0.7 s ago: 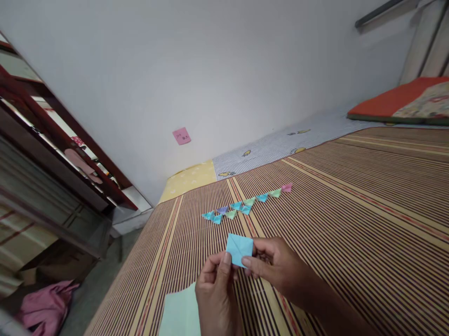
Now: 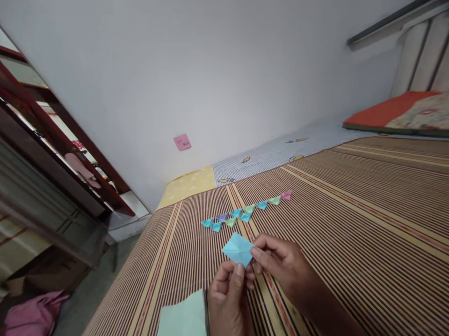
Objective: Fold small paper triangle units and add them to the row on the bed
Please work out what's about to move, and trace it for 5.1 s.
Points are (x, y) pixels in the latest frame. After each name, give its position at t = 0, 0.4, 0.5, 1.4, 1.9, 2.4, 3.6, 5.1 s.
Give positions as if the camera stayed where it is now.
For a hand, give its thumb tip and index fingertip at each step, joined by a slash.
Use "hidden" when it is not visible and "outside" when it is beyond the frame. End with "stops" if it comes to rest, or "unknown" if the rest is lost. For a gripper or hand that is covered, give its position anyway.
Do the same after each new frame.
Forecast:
blue folded paper piece: (239, 249) (248, 247) (246, 248) (232, 257) (235, 254) (246, 267) (242, 257) (254, 287)
left hand: (243, 262)/(241, 268) (247, 259)/(239, 258) (241, 259)/(228, 252) (227, 265)/(222, 262) (234, 265)/(229, 261) (246, 271)/(242, 272) (236, 267)/(236, 264) (249, 270)/(248, 283)
right hand: (248, 249)/(254, 264) (248, 252)/(254, 265) (249, 252)/(252, 265) (243, 260)/(238, 260) (246, 260)/(247, 270) (250, 252)/(250, 257) (254, 257)/(254, 265) (250, 262)/(261, 278)

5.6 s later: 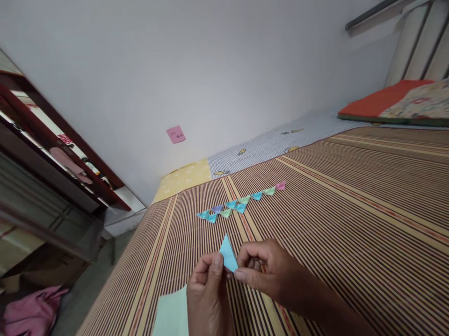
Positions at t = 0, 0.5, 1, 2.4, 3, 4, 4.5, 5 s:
blue folded paper piece: (228, 255) (225, 255) (230, 251) (237, 248) (241, 250) (251, 256) (244, 249) (239, 254)
left hand: (220, 255)/(221, 262) (217, 256)/(218, 263) (222, 254)/(221, 258) (239, 251)/(222, 243) (236, 252)/(232, 251) (258, 256)/(262, 268) (241, 249)/(244, 254) (235, 251)/(233, 254)
right hand: (236, 273)/(247, 282) (236, 274)/(246, 288) (238, 266)/(255, 280) (249, 244)/(237, 246) (251, 247)/(242, 253) (244, 239)/(251, 255) stops

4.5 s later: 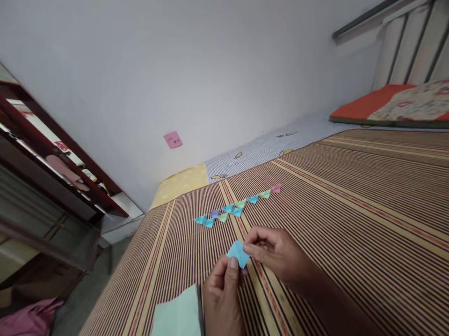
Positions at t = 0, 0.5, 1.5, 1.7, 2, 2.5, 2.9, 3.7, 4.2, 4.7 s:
blue folded paper piece: (239, 254) (234, 259) (233, 261) (234, 260) (242, 270) (241, 253) (234, 258) (228, 259) (229, 263) (237, 266)
left hand: (236, 254)/(239, 259) (230, 256)/(229, 258) (225, 255)/(226, 256) (225, 254)/(226, 256) (235, 258)/(236, 263) (240, 263)/(234, 254) (233, 265)/(228, 256) (223, 262)/(221, 264) (223, 261)/(220, 270) (233, 261)/(230, 261)
right hand: (242, 246)/(246, 255) (241, 245)/(248, 257) (243, 260)/(247, 263) (242, 258)/(246, 261) (240, 258)/(246, 263) (240, 245)/(248, 248) (241, 262)/(236, 250) (232, 255)/(234, 263) (231, 256)/(233, 257) (234, 262)/(237, 272)

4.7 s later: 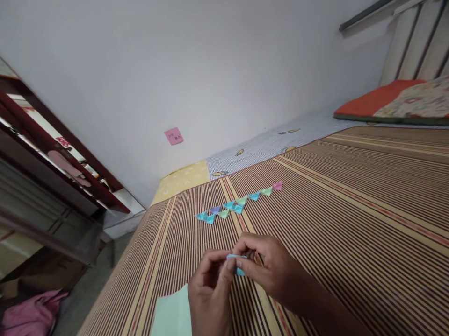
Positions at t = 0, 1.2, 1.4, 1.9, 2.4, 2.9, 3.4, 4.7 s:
blue folded paper piece: (238, 262) (232, 252) (222, 247) (227, 244) (227, 250) (223, 251) (226, 250) (231, 250)
left hand: (234, 257)/(230, 256) (227, 256)/(226, 264) (219, 254)/(218, 258) (226, 252)/(223, 255) (221, 254)/(219, 251) (224, 259)/(217, 254) (229, 256)/(225, 259) (229, 253)/(232, 254)
right hand: (235, 258)/(237, 268) (236, 258)/(244, 269) (231, 256)/(234, 266) (233, 248)/(231, 256) (239, 248)/(227, 252) (236, 252)/(229, 262) (233, 251)/(236, 263) (234, 245)/(240, 260)

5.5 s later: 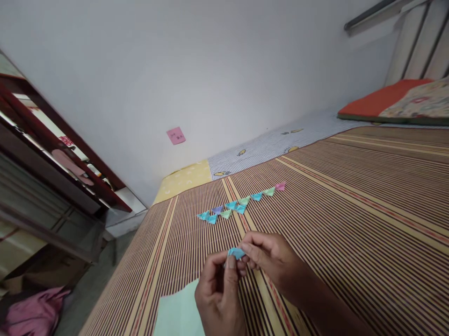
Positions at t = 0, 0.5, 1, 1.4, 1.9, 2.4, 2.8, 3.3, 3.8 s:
blue folded paper piece: (236, 253) (237, 252) (237, 252) (235, 253) (236, 251) (232, 251) (234, 253) (225, 246) hidden
left hand: (235, 254)/(236, 258) (233, 255)/(235, 255) (231, 257)/(237, 254) (232, 256)/(234, 254) (232, 255)/(236, 253) (235, 253)/(236, 258) (231, 257)/(241, 276) (220, 251)/(229, 254) (217, 253)/(221, 249)
right hand: (240, 243)/(243, 264) (242, 245)/(237, 255) (242, 243)/(246, 259) (240, 243)/(242, 261) (241, 247)/(242, 261) (239, 242)/(238, 257) (240, 246)/(248, 268) (243, 245)/(239, 256) (245, 236)/(241, 241)

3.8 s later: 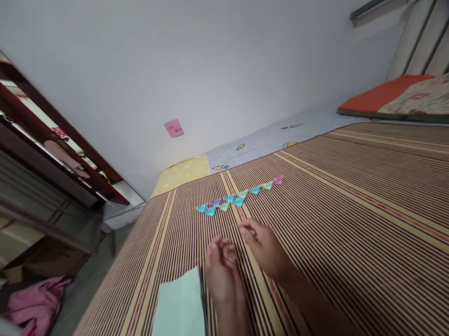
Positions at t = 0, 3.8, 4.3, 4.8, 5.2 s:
blue folded paper piece: hidden hidden hidden (308, 258) (231, 240)

